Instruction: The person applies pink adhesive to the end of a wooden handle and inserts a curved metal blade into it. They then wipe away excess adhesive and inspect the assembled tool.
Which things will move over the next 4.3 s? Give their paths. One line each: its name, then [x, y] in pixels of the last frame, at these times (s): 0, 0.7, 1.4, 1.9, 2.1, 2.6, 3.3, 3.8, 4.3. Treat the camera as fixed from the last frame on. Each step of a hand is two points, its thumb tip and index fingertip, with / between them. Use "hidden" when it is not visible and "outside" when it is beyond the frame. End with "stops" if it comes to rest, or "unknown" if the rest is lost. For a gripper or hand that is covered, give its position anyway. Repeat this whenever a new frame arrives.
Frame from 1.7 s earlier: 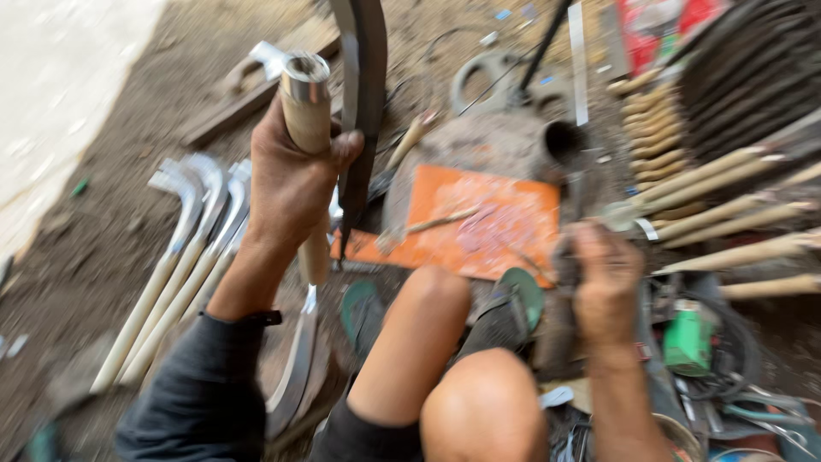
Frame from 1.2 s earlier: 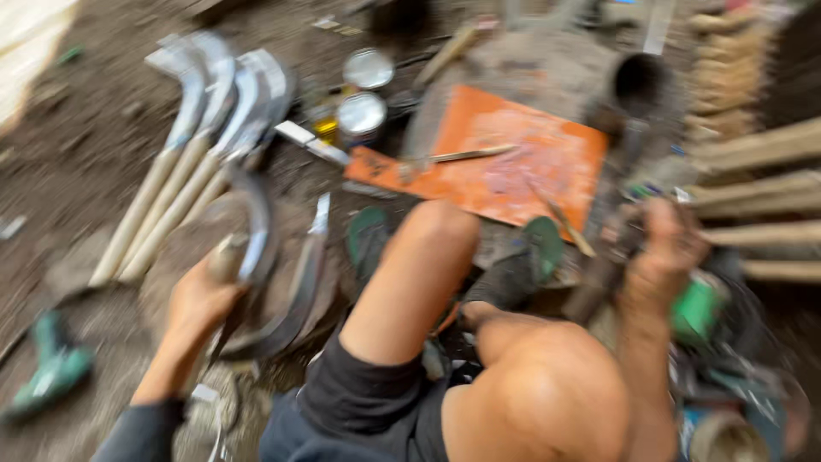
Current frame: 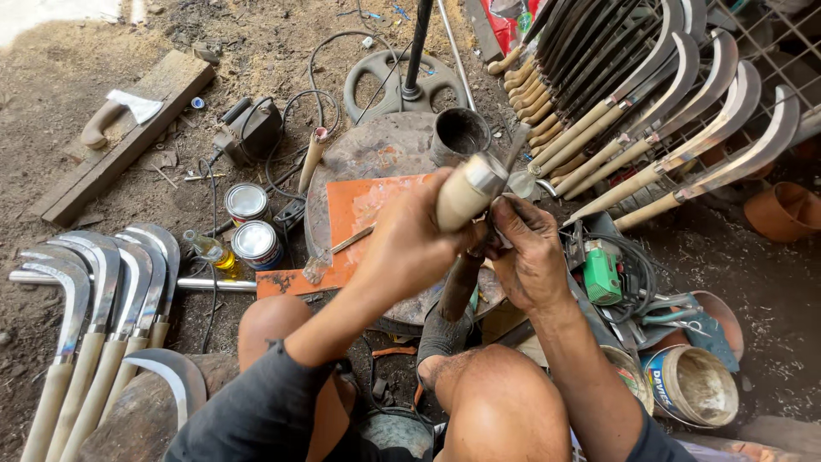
wooden handle with metal ferrule: [430, 231] [426, 274] [416, 265] [406, 278] [406, 275] [405, 281] stops
thin metal chisel with dark handle: [475, 244] [463, 263] [442, 265] [445, 279] [446, 284] [448, 299] [449, 290] [450, 292] [440, 294]
small white wad of tissue: hidden hidden [505, 224] [460, 248] [460, 246] [476, 257] [474, 252] [489, 245] [463, 250]
left hand: [488, 231]/[477, 194] [461, 247]/[450, 223] [452, 258]/[447, 248] [449, 274]/[451, 251] [449, 276]/[449, 253] [447, 279]/[453, 254] stops
right hand: [507, 207]/[492, 208] [475, 238]/[465, 235] [500, 230]/[497, 210] [471, 253]/[467, 232] [474, 255]/[471, 230] [487, 260]/[477, 239] [481, 269]/[484, 252] [496, 247]/[504, 230] [481, 260]/[472, 242]

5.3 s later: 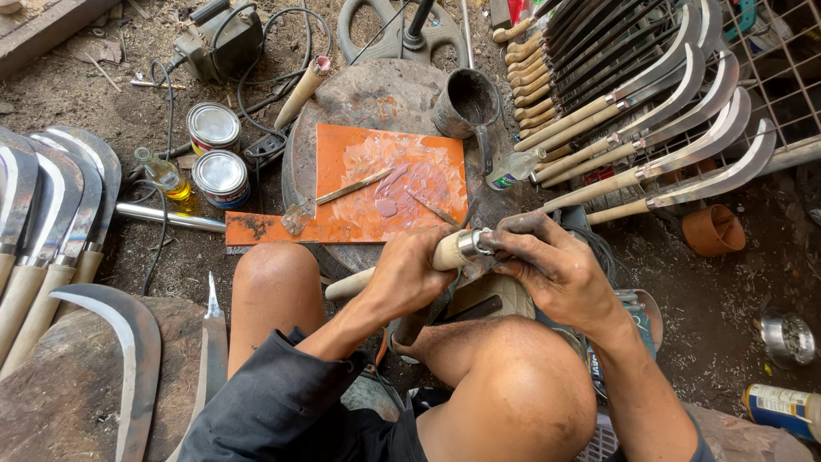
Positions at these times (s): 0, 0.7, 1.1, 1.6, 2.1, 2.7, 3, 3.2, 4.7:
wooden handle with metal ferrule: [407, 267] [415, 272] [413, 267] [411, 270] [426, 272] [402, 254] [404, 249] [391, 247] [282, 210]
thin metal chisel with dark handle: [440, 282] [444, 287] [452, 283] [443, 284] [448, 289] [430, 268] [433, 246] [461, 241] [483, 250]
small white wad of tissue: [485, 240] [488, 253] [491, 254] [478, 249] [475, 246] [420, 200] [396, 184] [383, 172] hidden
left hand: [456, 270]/[461, 246] [462, 279]/[468, 254] [457, 274]/[468, 246] [455, 274]/[464, 245] [463, 279]/[469, 254] [439, 243]/[437, 234] [435, 232]/[432, 221] [421, 224]/[421, 207] [342, 229]/[350, 204]
right hand: [501, 264]/[493, 241] [497, 257]/[502, 243] [497, 264]/[498, 249] [486, 274]/[489, 239] [480, 267]/[492, 233] [521, 216]/[516, 186] [435, 252]/[427, 219] [455, 226]/[440, 200] [461, 246]/[482, 254]

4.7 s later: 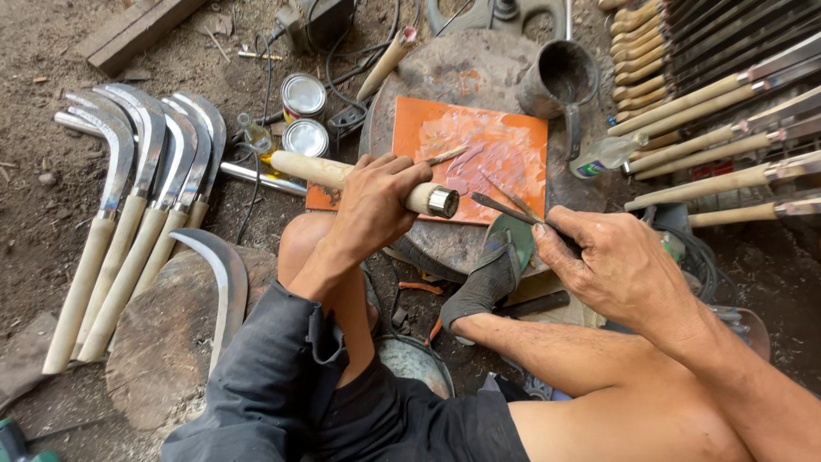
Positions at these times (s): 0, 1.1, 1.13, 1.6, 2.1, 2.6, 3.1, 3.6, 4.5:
wooden handle with metal ferrule: [363, 181] [380, 177] [360, 167] [412, 241] [409, 242] [410, 241] [418, 245] [414, 242] [410, 241]
thin metal chisel with dark handle: [564, 240] [620, 268] [623, 267] [570, 301] [591, 322] [594, 325] [584, 328] [607, 336] [614, 324]
left hand: [418, 204]/[428, 180] [433, 202]/[441, 182] [427, 196]/[431, 175] [460, 250]/[435, 246] [459, 268]/[448, 257] [459, 262]/[449, 253] [465, 253]/[444, 254] [468, 268]/[457, 258] [461, 269]/[471, 254]
right hand: [540, 233]/[562, 244] [529, 249]/[562, 254] [541, 246]/[577, 254] [544, 301]/[572, 301] [529, 322]/[562, 315] [533, 319]/[554, 318] [542, 319]/[566, 313] [524, 314]/[554, 318] [536, 312]/[553, 304]

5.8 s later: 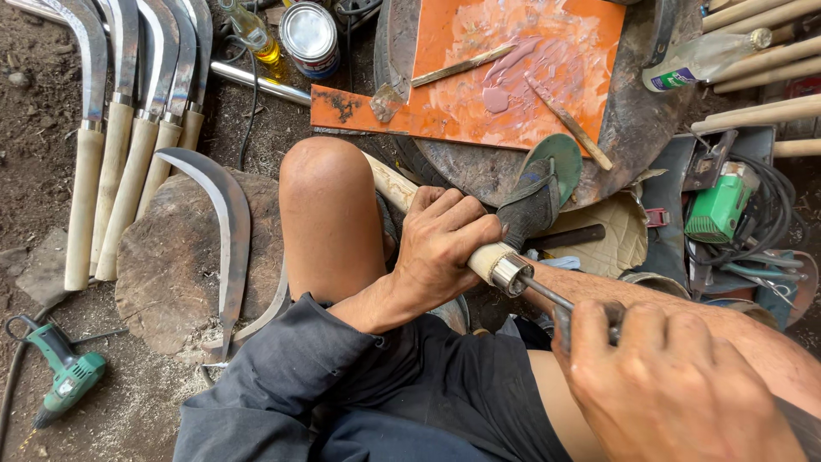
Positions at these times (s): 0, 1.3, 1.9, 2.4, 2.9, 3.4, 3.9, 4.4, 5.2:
wooden handle with metal ferrule: [445, 222] [434, 293] [435, 293] [438, 295] [443, 296] [430, 272] [483, 61] [479, 36] [453, 10]
thin metal chisel with dark handle: [667, 359] [576, 396] [575, 396] [577, 398] [585, 385] [639, 345] [644, 162] [645, 96] [626, 93]
pink-stained wooden spreader stick: [570, 123] [570, 123] [570, 123] [570, 123] [570, 123] [570, 123] [570, 123] [570, 123] [580, 104]
left hand: [504, 247]/[492, 239] [484, 297]/[462, 299] [482, 301]/[465, 294] [482, 317]/[475, 299] [477, 317]/[466, 300] [477, 274]/[458, 265] [542, 60]/[529, 29] [532, 31]/[504, 12] outside
right hand: [586, 323]/[629, 326] [561, 368]/[593, 379] [553, 356]/[575, 361] [526, 353]/[581, 364] [594, 361]/[620, 369] [592, 316]/[634, 313] [643, 127]/[640, 141] [620, 116]/[645, 105] [589, 134]/[598, 116]

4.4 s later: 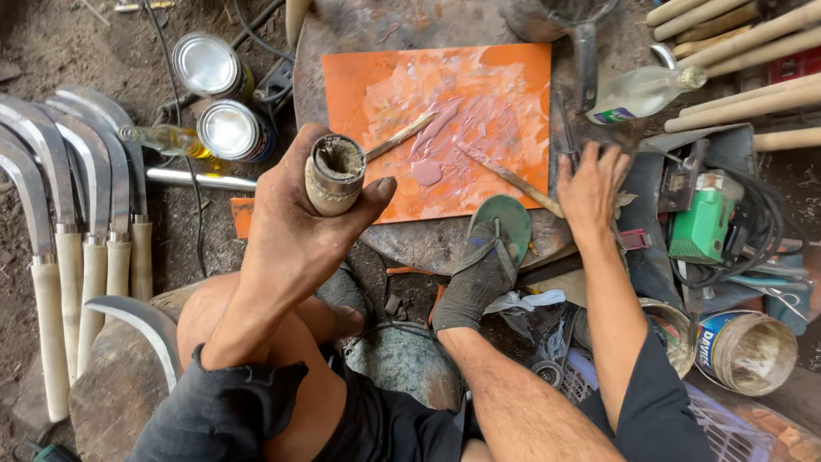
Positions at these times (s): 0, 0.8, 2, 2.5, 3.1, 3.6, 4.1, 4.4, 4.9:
wooden handle with metal ferrule: [327, 205] [284, 194] [273, 189] [304, 200] [386, 218] [392, 248] [373, 253] [367, 253] [375, 255]
thin metal chisel with dark handle: [573, 160] [542, 187] stops
pink-stained wooden spreader stick: [513, 178] [514, 161] [444, 196] [496, 163] [560, 195] [494, 227] [484, 242] [482, 252] [497, 255]
left hand: [388, 186]/[353, 169] [343, 178]/[312, 141] [323, 171]/[286, 139] [352, 191]/[322, 148] [437, 223]/[426, 185] [460, 242]/[445, 197] [444, 230]/[430, 196] [440, 230]/[424, 199] [444, 240]/[430, 205]
right hand: [564, 158]/[589, 143] [529, 192]/[534, 173] [464, 215]/[461, 208] [515, 195]/[512, 185] [579, 232]/[572, 206] [532, 285]/[527, 252] [509, 301]/[522, 276] [518, 310]/[533, 288] [529, 307]/[539, 289]

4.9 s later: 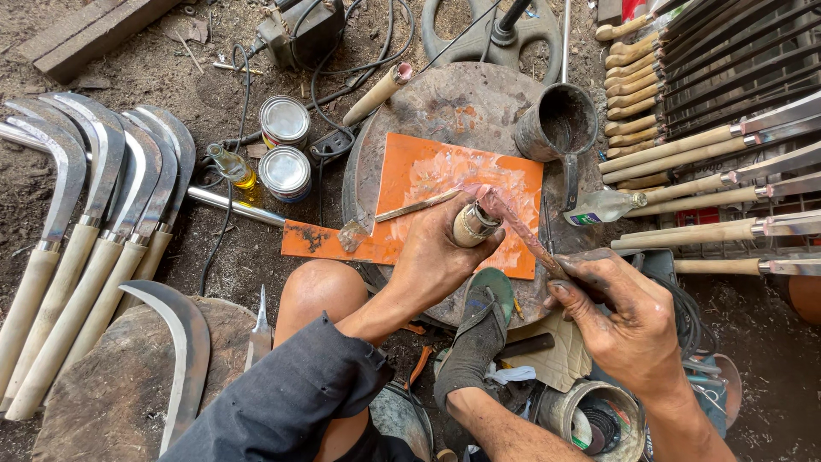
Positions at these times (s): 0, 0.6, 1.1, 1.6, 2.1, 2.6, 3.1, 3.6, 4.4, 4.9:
wooden handle with metal ferrule: [446, 241] [448, 244] [447, 241] [446, 242] [448, 245] [442, 244] [441, 248] [430, 227] [395, 204] [397, 202]
pink-stained wooden spreader stick: [536, 249] [532, 246] [542, 250] [551, 253] [541, 247] [545, 249] [548, 246] [548, 232] [494, 227] [470, 239]
left hand: [502, 234]/[495, 210] [507, 239]/[501, 211] [503, 232]/[493, 211] [501, 231]/[491, 213] [505, 235]/[489, 223] [501, 229]/[486, 212] [499, 236]/[482, 199] [473, 208]/[461, 213] [439, 194]/[423, 195] [443, 194]/[428, 189]
right hand: [555, 288]/[564, 274] [549, 283]/[559, 265] [576, 293]/[585, 264] [597, 294]/[609, 266] [568, 284]/[583, 263] [575, 295]/[591, 272] [571, 288]/[589, 267] [585, 265]/[587, 248] [504, 241]/[503, 233] [490, 251]/[485, 240]

